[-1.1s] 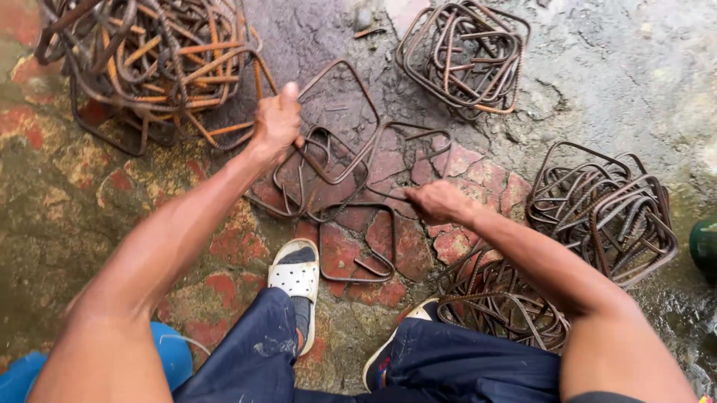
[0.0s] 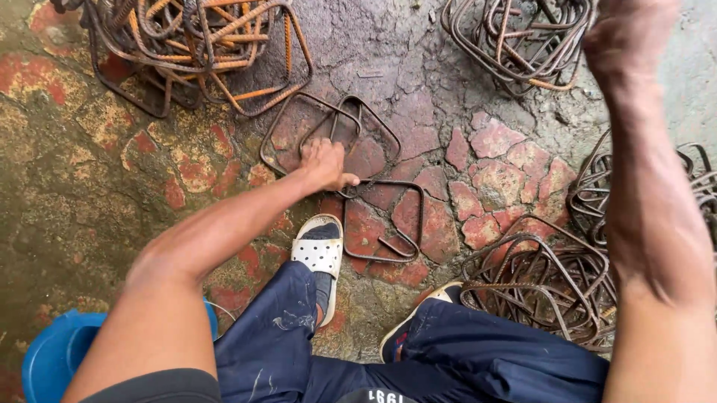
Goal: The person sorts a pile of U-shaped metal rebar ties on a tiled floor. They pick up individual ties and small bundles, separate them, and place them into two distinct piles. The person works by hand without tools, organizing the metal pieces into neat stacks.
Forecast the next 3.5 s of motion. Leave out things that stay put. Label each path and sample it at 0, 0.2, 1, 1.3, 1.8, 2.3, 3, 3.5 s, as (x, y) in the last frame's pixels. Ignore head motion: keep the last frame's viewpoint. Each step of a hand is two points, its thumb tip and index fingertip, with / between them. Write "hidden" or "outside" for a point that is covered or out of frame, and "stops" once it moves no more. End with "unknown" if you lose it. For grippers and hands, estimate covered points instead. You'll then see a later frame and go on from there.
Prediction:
small bundle of square rebar ties: (330, 140) (327, 143) (345, 137) (344, 134) (392, 170) (421, 178) (425, 122) (427, 96)
brown square rebar tie: (537, 28) (559, 2) (563, 14) (563, 14) hidden hidden hidden hidden
left hand: (357, 184)/(331, 167) (332, 186)/(331, 178) (357, 195)/(357, 176) (347, 189)/(352, 174) (380, 203)/(387, 185) (412, 203)/(414, 187) (447, 99)/(435, 112) (441, 41)/(430, 68)
right hand: outside/(614, 2) (540, 47)/(540, 55) (408, 187)/(409, 181) (423, 193)/(416, 181) (446, 164)/(430, 152) (512, 136)/(525, 105) (609, 153)/(620, 148) (616, 160)/(627, 154)

